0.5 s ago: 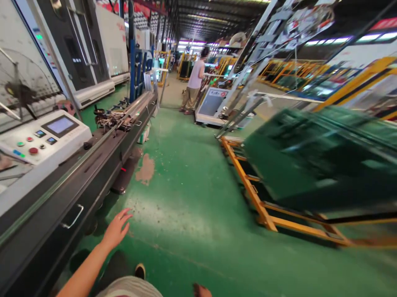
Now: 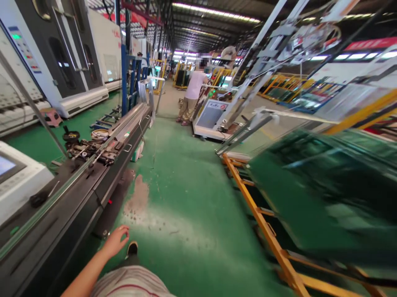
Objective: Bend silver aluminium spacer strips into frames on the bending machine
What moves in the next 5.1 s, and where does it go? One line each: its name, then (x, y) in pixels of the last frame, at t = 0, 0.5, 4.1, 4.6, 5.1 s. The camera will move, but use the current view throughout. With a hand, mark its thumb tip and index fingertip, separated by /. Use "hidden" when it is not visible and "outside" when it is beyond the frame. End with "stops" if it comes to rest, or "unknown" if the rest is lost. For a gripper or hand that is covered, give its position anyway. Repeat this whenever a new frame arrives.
left hand: (127, 239)/(128, 239) (145, 161)/(145, 163) unknown

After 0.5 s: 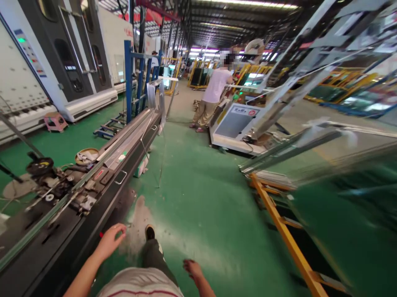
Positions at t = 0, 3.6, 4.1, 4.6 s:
right hand: (184, 260)/(185, 265) (130, 134)/(131, 134) (141, 125)/(142, 123) (139, 129)/(140, 129)

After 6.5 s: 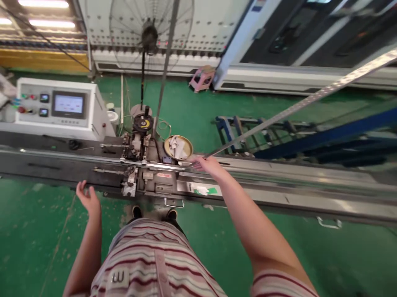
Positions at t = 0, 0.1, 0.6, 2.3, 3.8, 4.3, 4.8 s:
silver aluminium spacer frame: (152, 166) (139, 165) hidden (278, 179) (226, 168) (182, 164) (131, 163)
left hand: (93, 187)/(81, 182) (90, 194)/(80, 189) (71, 211)/(65, 206) (226, 158)/(214, 141) unknown
right hand: (195, 160)/(190, 161) (179, 160)/(175, 162) unknown

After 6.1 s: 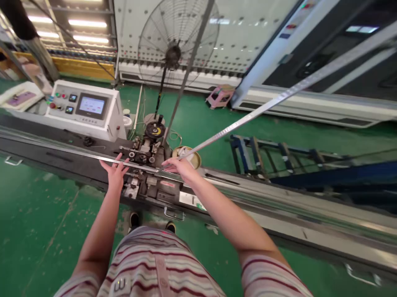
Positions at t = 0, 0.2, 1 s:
silver aluminium spacer frame: (140, 167) (172, 172) (309, 209)
left hand: (123, 161)/(102, 156) (156, 164)/(128, 157) (231, 172)/(225, 153)
right hand: (166, 161)/(162, 165) (213, 164)/(208, 160) (362, 197)/(376, 198)

